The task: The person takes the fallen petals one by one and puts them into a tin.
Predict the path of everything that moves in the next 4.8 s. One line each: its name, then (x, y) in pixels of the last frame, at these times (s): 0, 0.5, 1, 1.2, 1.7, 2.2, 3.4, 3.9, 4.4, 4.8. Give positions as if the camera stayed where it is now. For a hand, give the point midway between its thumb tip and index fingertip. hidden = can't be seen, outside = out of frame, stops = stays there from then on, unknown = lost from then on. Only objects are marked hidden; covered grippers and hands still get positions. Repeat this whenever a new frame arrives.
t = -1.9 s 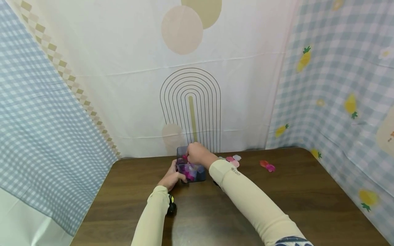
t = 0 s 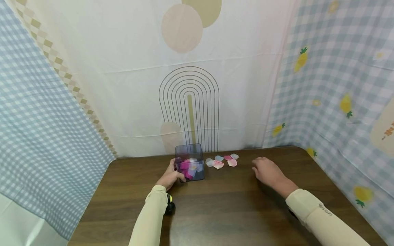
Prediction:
magenta petal: hidden hidden hidden hidden (216, 150) (196, 151) (186, 162) stops
right hand: (253, 166) (270, 171) (270, 167) (263, 160) (219, 153) (199, 153) (189, 156) (187, 154) (214, 155) (240, 167)

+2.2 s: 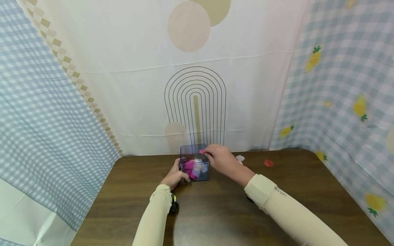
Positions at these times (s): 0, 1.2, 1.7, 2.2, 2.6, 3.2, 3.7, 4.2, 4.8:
magenta petal: (202, 152) (191, 162) stops
right hand: (205, 154) (194, 156) (192, 154) (220, 156) (246, 169) (265, 167) (265, 163) (267, 162) (234, 149)

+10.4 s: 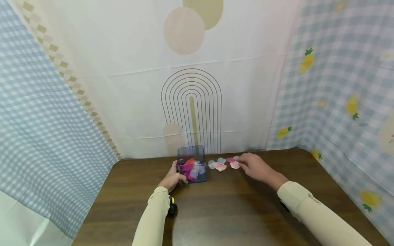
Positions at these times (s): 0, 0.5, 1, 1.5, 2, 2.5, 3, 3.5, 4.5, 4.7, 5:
pink and cream petal: (235, 165) (233, 165) (231, 164) (227, 162) (225, 156) (197, 143) (188, 154) (187, 157) (189, 164) stops
right hand: (238, 162) (236, 169) (236, 166) (232, 163) (228, 158) (201, 146) (192, 155) (193, 158) (190, 153) (205, 148) (233, 157)

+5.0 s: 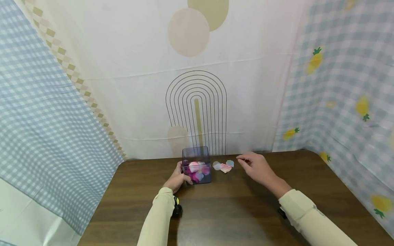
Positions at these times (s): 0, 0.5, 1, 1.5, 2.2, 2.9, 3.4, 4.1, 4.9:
white petal: (243, 160) (243, 160) (240, 159) (233, 152) (206, 155) (192, 154) (194, 161) stops
right hand: (237, 159) (244, 163) (243, 163) (234, 155) (207, 156) (194, 155) (195, 158) (220, 156) (228, 171)

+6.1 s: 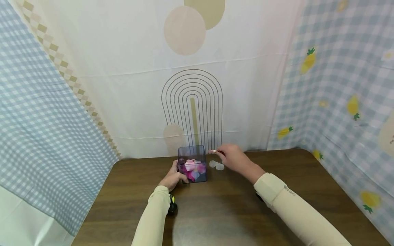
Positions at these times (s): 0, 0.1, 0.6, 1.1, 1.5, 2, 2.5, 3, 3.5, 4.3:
pink and cream petal: (212, 152) (207, 150) (190, 151) (188, 155) (191, 161) stops
pale grey-white petal: (220, 167) (220, 167) (220, 167) (220, 167) (220, 167) (220, 167) (220, 167) (218, 166) (217, 164) (208, 151)
right hand: (216, 153) (211, 153) (193, 151) (192, 156) (192, 157) (195, 150) (222, 161) (222, 172) (221, 167) (212, 152)

